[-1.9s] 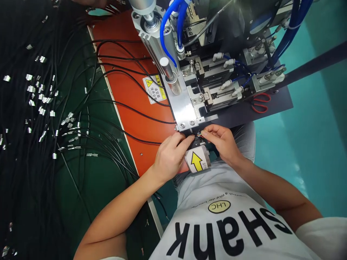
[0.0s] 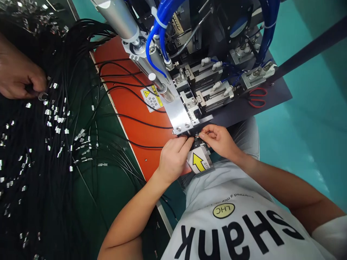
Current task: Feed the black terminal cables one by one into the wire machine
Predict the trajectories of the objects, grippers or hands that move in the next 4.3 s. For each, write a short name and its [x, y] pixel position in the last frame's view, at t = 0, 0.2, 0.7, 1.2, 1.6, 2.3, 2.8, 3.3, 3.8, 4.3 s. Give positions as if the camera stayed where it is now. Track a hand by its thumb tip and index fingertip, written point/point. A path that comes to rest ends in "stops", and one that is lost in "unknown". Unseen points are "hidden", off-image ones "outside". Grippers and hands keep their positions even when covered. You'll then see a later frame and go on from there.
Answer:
black terminal cable: [145, 147] [146, 147] [145, 147] [144, 148] [144, 147] [147, 147] [142, 139] [142, 145] [140, 149] [144, 136]
left hand: [187, 148]/[194, 139] [191, 151]/[194, 139] [188, 149]/[194, 140] [188, 149]/[192, 141] [186, 150]/[191, 141] [175, 162]/[181, 147] [176, 161]/[179, 146] [176, 165]/[180, 151] [176, 162]/[179, 149] [135, 145]/[137, 134]
right hand: [199, 135]/[202, 137] [199, 133]/[200, 137] [199, 135]/[199, 137] [202, 136]/[199, 134] [198, 133]/[201, 137] [197, 134]/[201, 138] [212, 140]/[209, 140] [218, 143]/[215, 143] [218, 149]/[215, 148] [229, 151]/[226, 149]

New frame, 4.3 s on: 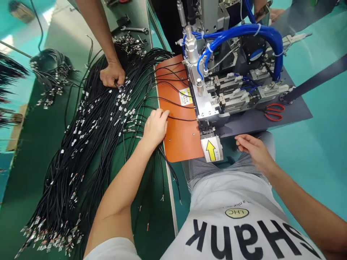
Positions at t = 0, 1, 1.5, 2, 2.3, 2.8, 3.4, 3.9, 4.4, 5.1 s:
black terminal cable: hidden [165, 153] [168, 172] [166, 162] [165, 144] [174, 141] [175, 140] [175, 140] [175, 136] [174, 137]
left hand: [169, 121]/[172, 114] [168, 132]/[165, 130] [167, 166]/[171, 166] [164, 159]/[169, 160] [203, 146]/[208, 144] [207, 141]/[210, 135] [211, 134]/[211, 137] [211, 135]/[211, 138] [213, 133]/[212, 133] [211, 132]/[210, 135]
right hand: [238, 138]/[236, 139] [244, 157]/[241, 157] [247, 145]/[243, 145] [230, 142]/[227, 145] [221, 141]/[219, 140] [214, 135]/[213, 137] [222, 138]/[216, 129] [215, 135]/[216, 135] [213, 136]/[214, 138] [212, 136]/[213, 138]

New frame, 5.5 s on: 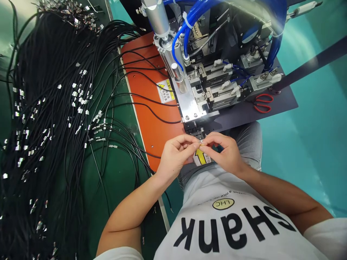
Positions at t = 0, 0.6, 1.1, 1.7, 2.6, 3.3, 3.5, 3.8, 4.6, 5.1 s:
black terminal cable: [152, 155] [153, 156] [155, 155] [156, 147] stops
left hand: [200, 144]/[198, 145] [200, 142]/[198, 146] [201, 143]/[200, 144] [189, 136]/[197, 130] stops
right hand: [201, 147]/[202, 150] [205, 145]/[200, 141] [204, 140]/[204, 142] [204, 126]/[206, 129] stops

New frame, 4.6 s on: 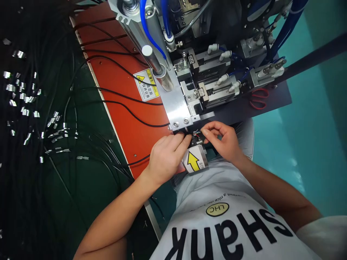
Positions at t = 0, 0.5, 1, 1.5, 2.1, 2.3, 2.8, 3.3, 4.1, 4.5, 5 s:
black terminal cable: [139, 161] [139, 161] [138, 162] [140, 161] [137, 162] [134, 155] [136, 153] [136, 151] [128, 98] stops
black terminal cable: hidden hidden hidden hidden hidden hidden hidden hidden hidden [122, 198] [95, 199]
left hand: [183, 144]/[190, 136] [183, 146]/[191, 136] [183, 145]/[188, 137] [181, 149]/[188, 137] [174, 159]/[174, 141] [173, 161]/[174, 143] [172, 165]/[173, 149] [169, 166]/[170, 147] [114, 118]/[119, 116] [117, 192]/[120, 194] [80, 198]/[94, 190]
right hand: [201, 132]/[202, 133] [199, 131]/[200, 132] [196, 130]/[197, 133] [198, 130]/[199, 131] [196, 131]/[199, 134] [194, 131]/[198, 135] [226, 143]/[219, 142] [226, 151]/[220, 149] [231, 148]/[226, 145] [232, 149]/[226, 146] [232, 155]/[225, 153]

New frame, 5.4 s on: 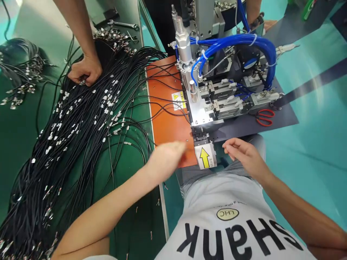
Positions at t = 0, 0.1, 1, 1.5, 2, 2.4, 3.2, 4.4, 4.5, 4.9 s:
left hand: [187, 159]/[190, 157] [178, 147]/[181, 144] [205, 145]/[205, 146] [205, 146]/[204, 146] [208, 143]/[207, 144] [207, 143]/[207, 144] [208, 143]/[205, 145] stops
right hand: [226, 147]/[223, 149] [222, 150]/[219, 148] [215, 147]/[209, 139] [212, 146]/[210, 142] [206, 148]/[208, 150] [207, 145]/[208, 148] [207, 147]/[208, 150] [208, 145]/[208, 147] stops

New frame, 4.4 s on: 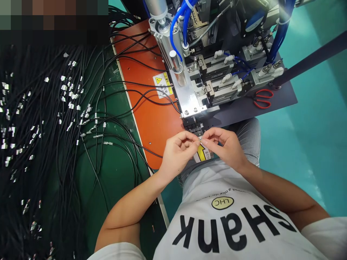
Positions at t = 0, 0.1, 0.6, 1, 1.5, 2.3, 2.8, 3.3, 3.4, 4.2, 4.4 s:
black terminal cable: [153, 152] [153, 152] [154, 152] [154, 153] [154, 154] [154, 146] [153, 131] [155, 130] stops
left hand: [204, 142]/[199, 144] [204, 142]/[198, 144] [203, 141]/[198, 144] [201, 140]/[198, 144] [201, 141]/[198, 145] [199, 139]/[199, 136] [191, 132]/[197, 126] stops
right hand: [202, 141]/[203, 143] [201, 141]/[202, 142] [202, 141]/[203, 142] [202, 141]/[203, 142] [207, 137]/[208, 139] [205, 134]/[206, 136] [204, 122]/[207, 125] stops

